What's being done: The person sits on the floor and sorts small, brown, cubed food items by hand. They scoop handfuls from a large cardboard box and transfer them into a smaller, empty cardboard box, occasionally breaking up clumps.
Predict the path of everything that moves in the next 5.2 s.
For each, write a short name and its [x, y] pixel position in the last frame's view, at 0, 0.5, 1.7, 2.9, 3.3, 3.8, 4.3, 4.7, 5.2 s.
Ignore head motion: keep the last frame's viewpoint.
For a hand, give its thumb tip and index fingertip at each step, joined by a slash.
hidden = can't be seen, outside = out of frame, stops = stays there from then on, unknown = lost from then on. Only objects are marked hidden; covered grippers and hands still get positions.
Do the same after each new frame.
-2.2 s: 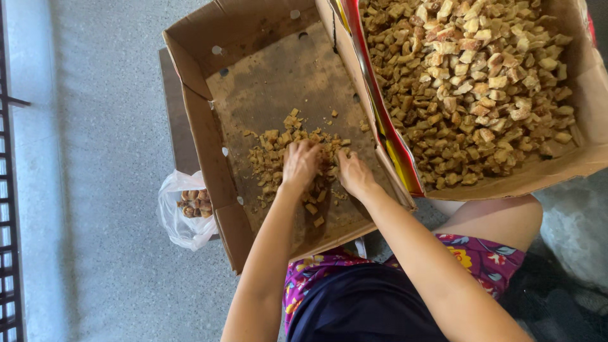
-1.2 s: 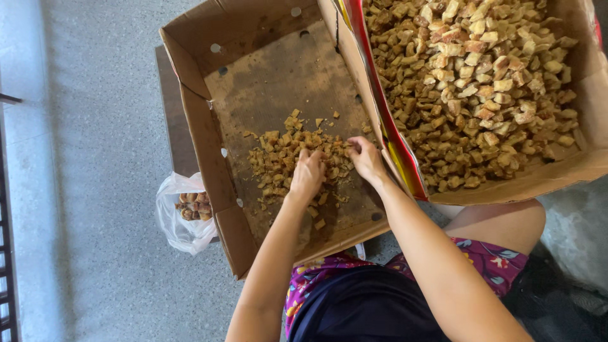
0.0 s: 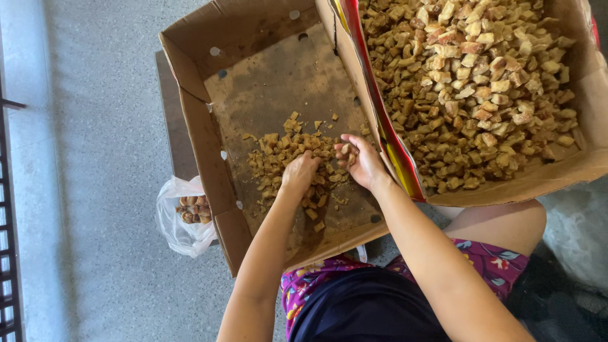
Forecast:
left hand: [310, 168]/[314, 162] [317, 147]/[319, 138] [295, 161]/[299, 152] [315, 211]/[321, 194] [311, 194]/[315, 187] [307, 155]/[308, 146] [318, 210]/[319, 195] [314, 157]/[314, 150] [316, 210]/[316, 204]
right hand: [354, 138]/[345, 138] [353, 126]/[329, 135] [349, 130]/[330, 134] [352, 132]/[335, 129] [354, 132]/[335, 129] [362, 126]/[336, 129] [365, 124]/[338, 128] [358, 127]/[333, 127] [356, 124]/[336, 126]

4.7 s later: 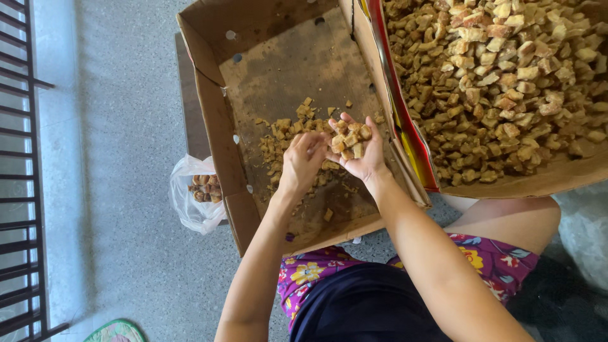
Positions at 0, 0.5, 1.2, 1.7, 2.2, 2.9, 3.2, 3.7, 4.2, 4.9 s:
handful of brown food cubes: [350, 140] [352, 136] [353, 137] [353, 137] [360, 134] outside hidden hidden hidden hidden
left hand: [322, 146]/[323, 139] [323, 201]/[323, 195] [309, 188]/[310, 169] [308, 184]/[306, 170] [313, 160]/[310, 149] [366, 55]/[357, 30] [273, 143]/[273, 136] [304, 181]/[301, 169] [319, 150]/[314, 142] [303, 160]/[308, 156]
right hand: [370, 116]/[344, 115] [368, 113]/[347, 115] [369, 114]/[348, 116] [368, 115]/[349, 116] [383, 109]/[360, 107] outside [406, 73]/[405, 78] [353, 133]/[350, 133] [358, 123]/[350, 133] [359, 121]/[343, 129]

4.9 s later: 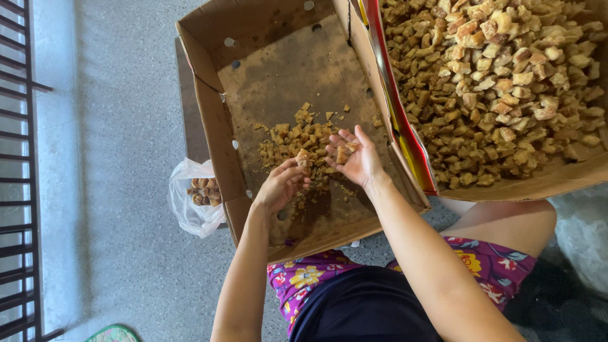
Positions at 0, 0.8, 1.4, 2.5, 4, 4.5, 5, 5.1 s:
handful of brown food cubes: [343, 152] [366, 143] [364, 140] [362, 142] [351, 144] [359, 146] [343, 147] [346, 147]
left hand: [301, 165]/[307, 160] [320, 171]/[320, 168] [321, 179]/[323, 174] [329, 174]/[336, 177] [328, 138]/[334, 123] [301, 165]/[308, 155] [317, 152]/[321, 147] [327, 151]/[330, 139]
right hand: [358, 127]/[341, 134] [375, 125]/[367, 128] [377, 120]/[364, 125] [374, 122]/[365, 126] [368, 125]/[353, 125] [375, 125]/[358, 127] [363, 127]/[343, 125] [363, 127]/[342, 127]

